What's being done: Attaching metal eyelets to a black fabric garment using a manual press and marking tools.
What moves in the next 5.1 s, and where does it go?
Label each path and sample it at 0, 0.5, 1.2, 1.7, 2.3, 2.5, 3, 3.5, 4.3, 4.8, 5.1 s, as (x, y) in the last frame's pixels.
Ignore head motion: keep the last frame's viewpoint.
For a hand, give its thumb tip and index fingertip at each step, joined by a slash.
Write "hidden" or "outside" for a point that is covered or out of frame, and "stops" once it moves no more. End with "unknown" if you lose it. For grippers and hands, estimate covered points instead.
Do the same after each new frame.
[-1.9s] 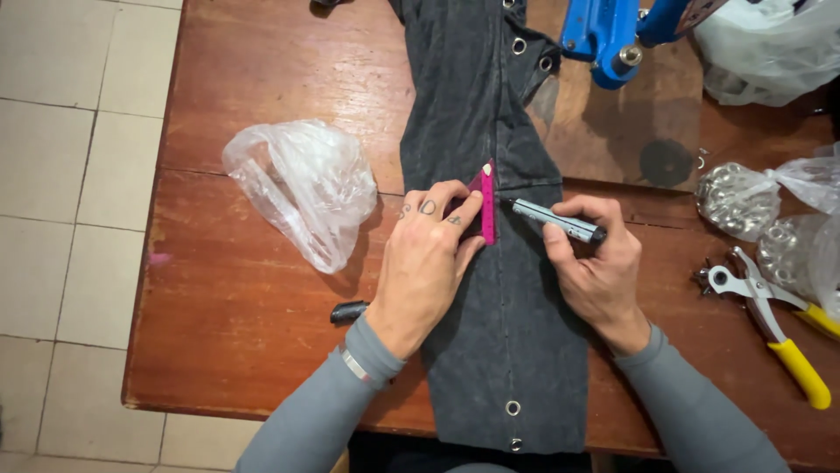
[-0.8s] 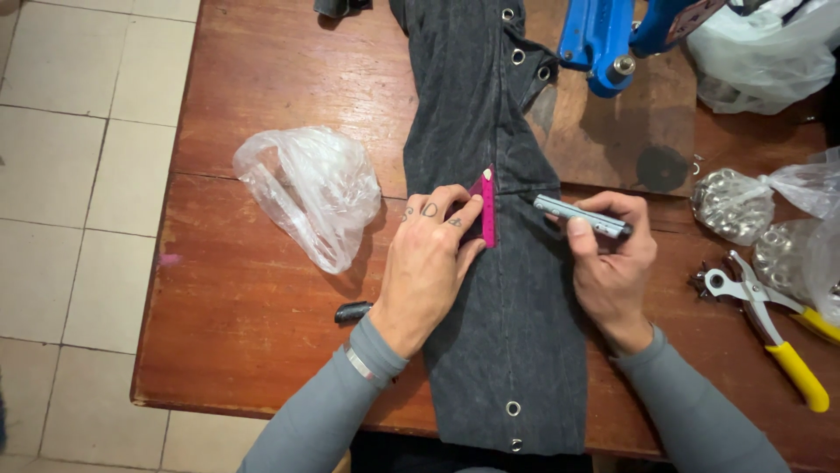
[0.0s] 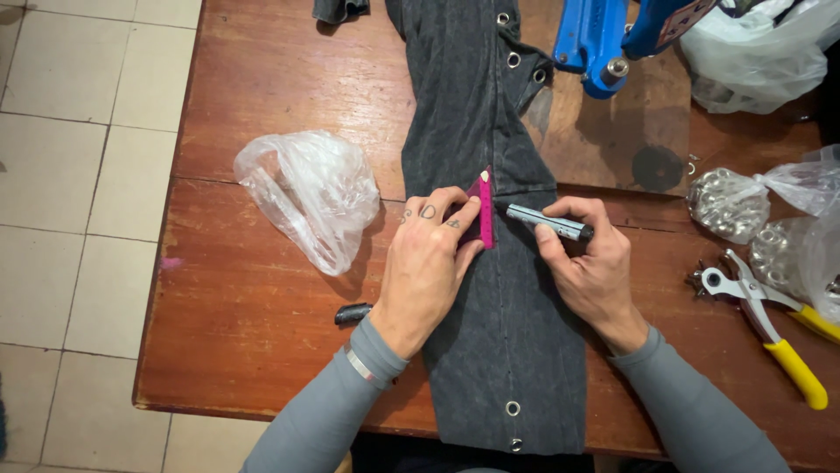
black fabric garment with eyelets: (501, 193) (501, 193) (501, 193) (501, 193) (501, 193) (501, 193) (501, 193) (501, 193) (479, 169) (476, 192) (482, 194)
pink triangular ruler: (478, 212) (478, 212) (308, 257) (258, 280) stops
grey and black marker: (545, 221) (592, 211) (725, 255) (817, 416) (672, 456) (545, 461) outside (517, 382) (336, 333) stops
black marker cap: (352, 314) (352, 314) (352, 314) (352, 314) (368, 342) (443, 405) (473, 451) (407, 420) (295, 367) stops
left hand: (478, 246)/(480, 199) (476, 246)/(479, 200) (344, 267)/(342, 240) (261, 287)/(228, 259) (376, 354)/(375, 335) (435, 420)/(436, 402) (489, 469)/(497, 450) (485, 407)/(479, 387) (405, 471)/(404, 461) outside outside
right hand: (541, 225)/(555, 210) (574, 217)/(586, 206) (726, 278)/(726, 242) (778, 452)/(804, 424) (690, 466)/(712, 449) (569, 461)/(595, 448) outside/(548, 460) outside/(690, 428) (501, 467)/(506, 437) outside outside

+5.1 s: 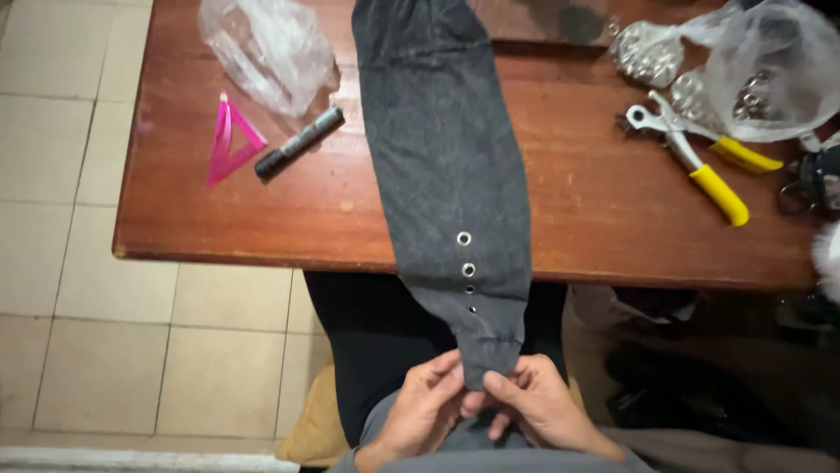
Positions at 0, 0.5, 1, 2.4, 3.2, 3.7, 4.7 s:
black fabric garment with eyelets: (432, 56) (438, 55) (439, 65) (448, 51) (422, 40) (421, 52) (408, 47)
left hand: (460, 373)/(477, 359) (439, 380)/(463, 384) (447, 397)/(452, 382) (324, 361)/(318, 347) (321, 373)/(369, 357) (299, 337)/(296, 319) (299, 328)/(313, 287)
right hand: (495, 367)/(480, 387) (484, 389)/(470, 426) (465, 406)/(481, 392) (375, 382)/(352, 367) (348, 394)/(331, 399) (340, 383)/(323, 374) (360, 347)/(329, 343)

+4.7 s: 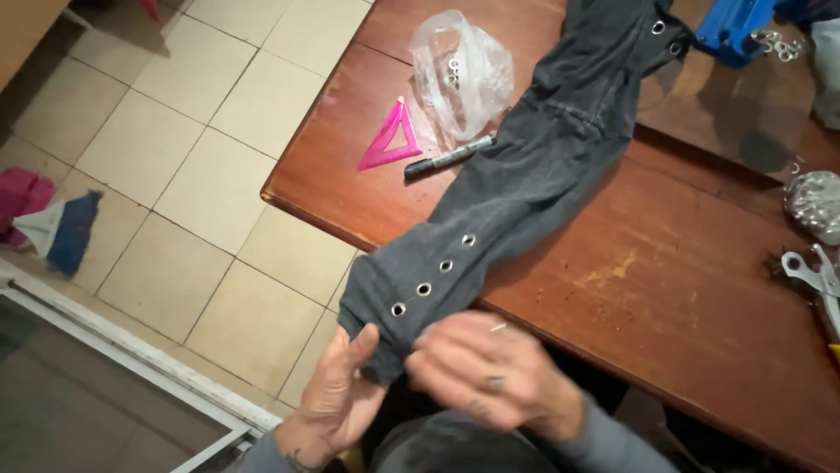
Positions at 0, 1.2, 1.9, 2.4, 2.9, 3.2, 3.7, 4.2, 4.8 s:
black-handled scissors: hidden outside outside (770, 355) (619, 260) (688, 325) (644, 311) (629, 310) (625, 297)
right hand: (430, 383)/(411, 368) outside unknown

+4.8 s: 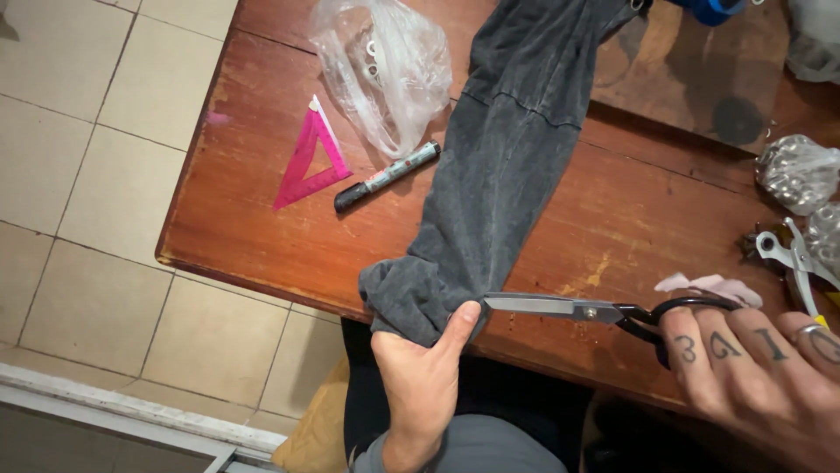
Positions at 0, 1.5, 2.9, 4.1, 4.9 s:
black fabric garment with eyelets: (520, 108) (528, 119) (528, 113) (522, 113) (524, 135)
black-handled scissors: (601, 313) (624, 291) (600, 298) (597, 304) (556, 296)
left hand: (473, 304)/(458, 303) (459, 269)/(443, 274) (471, 287)/(444, 292) (473, 291)/(446, 293) (460, 287)/(454, 266)
right hand: (685, 332)/(669, 301) (680, 320)/(692, 299) (677, 328)/(680, 289) (662, 318)/(689, 323) (482, 345)/(499, 311)

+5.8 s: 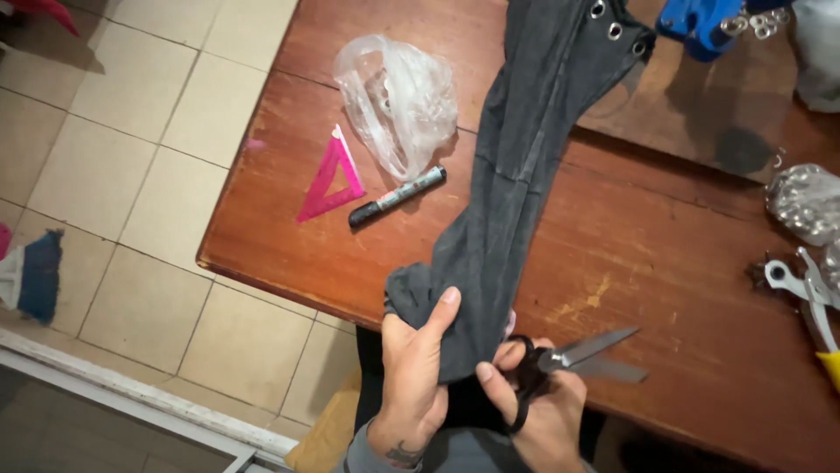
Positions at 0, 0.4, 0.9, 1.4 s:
black fabric garment with eyelets: (511, 176) (509, 171) (505, 174) (489, 175)
black-handled scissors: (551, 361) (541, 362) (534, 365) (545, 203)
left hand: (456, 291)/(474, 284) (449, 298)/(452, 280) (452, 308)/(444, 286) (427, 309)/(408, 288)
right hand: (482, 372)/(504, 367) (478, 367)/(501, 361) (478, 373)/(499, 366) (510, 237)/(543, 239)

